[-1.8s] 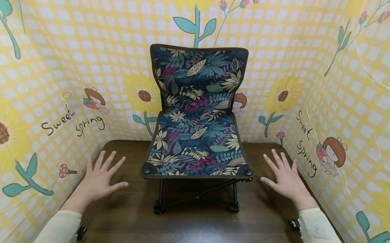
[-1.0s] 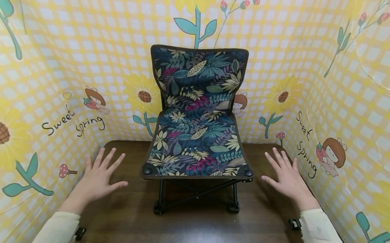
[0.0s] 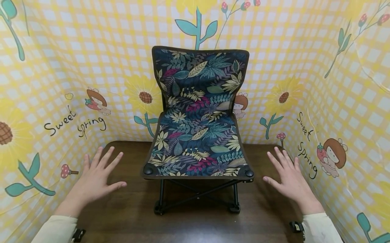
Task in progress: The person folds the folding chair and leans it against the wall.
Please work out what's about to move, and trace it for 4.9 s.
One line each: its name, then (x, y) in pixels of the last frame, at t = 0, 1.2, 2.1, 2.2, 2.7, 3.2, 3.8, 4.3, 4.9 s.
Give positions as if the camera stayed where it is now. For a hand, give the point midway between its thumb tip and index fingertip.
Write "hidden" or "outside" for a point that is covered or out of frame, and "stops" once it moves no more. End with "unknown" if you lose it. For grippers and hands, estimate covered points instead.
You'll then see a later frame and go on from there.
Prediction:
left hand: (119, 167) (120, 169) (124, 171) (124, 171) (126, 171) (131, 173) (136, 176) (142, 179) (146, 179)

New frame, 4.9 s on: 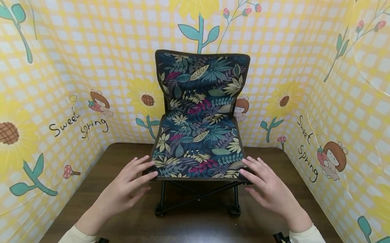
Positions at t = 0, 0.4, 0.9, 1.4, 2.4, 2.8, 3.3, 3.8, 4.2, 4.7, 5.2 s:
left hand: (148, 180) (149, 178) (149, 178) (151, 178) (153, 178) (153, 177) (154, 175) (155, 173) (156, 172) (157, 170) (158, 169)
right hand: (235, 178) (234, 177) (234, 178) (233, 179) (234, 179) (231, 177) (231, 175) (230, 173) (229, 171) (227, 169) (226, 167)

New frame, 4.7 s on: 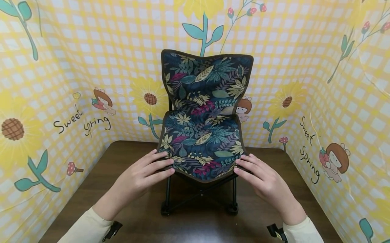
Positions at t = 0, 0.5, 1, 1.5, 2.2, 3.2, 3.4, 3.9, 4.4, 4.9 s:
left hand: (163, 172) (164, 170) (165, 167) (168, 164) (169, 160) (170, 156) (171, 156) (173, 154) stops
right hand: (233, 171) (232, 169) (231, 167) (231, 163) (227, 159) (222, 155) (221, 154) (219, 153) (218, 152) (217, 150)

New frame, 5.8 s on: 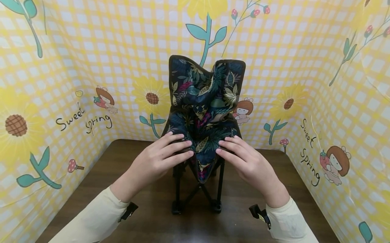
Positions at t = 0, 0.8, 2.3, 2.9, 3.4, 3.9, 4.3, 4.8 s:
left hand: (180, 153) (184, 152) (190, 152) (189, 150) (190, 149) (190, 148) stops
right hand: (216, 151) (214, 150) (210, 148) (207, 148) (207, 146) (206, 145) (205, 144) (203, 143)

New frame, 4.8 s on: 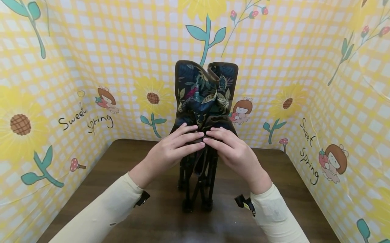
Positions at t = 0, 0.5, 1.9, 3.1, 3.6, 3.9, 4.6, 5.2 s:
left hand: (192, 145) (191, 145) (189, 150) (164, 145) (162, 155) (164, 160) (167, 169) (170, 174)
right hand: (203, 142) (204, 142) (209, 146) (234, 144) (236, 151) (234, 155) (233, 162) (226, 168)

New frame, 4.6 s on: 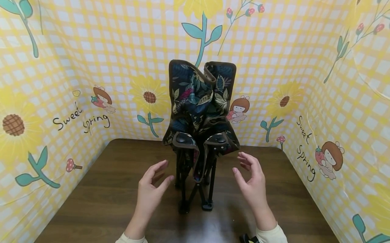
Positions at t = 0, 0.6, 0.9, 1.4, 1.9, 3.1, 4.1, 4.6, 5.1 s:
leaf-patterned folding chair: (200, 126) (200, 126) (200, 126) (200, 126) (200, 126) (200, 125) (201, 122) (201, 119) (202, 116)
left hand: (165, 168) (167, 173) (170, 176) (173, 180) (175, 182) (177, 183) (177, 178) (178, 173) (179, 169)
right hand: (230, 160) (223, 167) (219, 170) (212, 174) (208, 177) (206, 181) (205, 177) (205, 173) (204, 170)

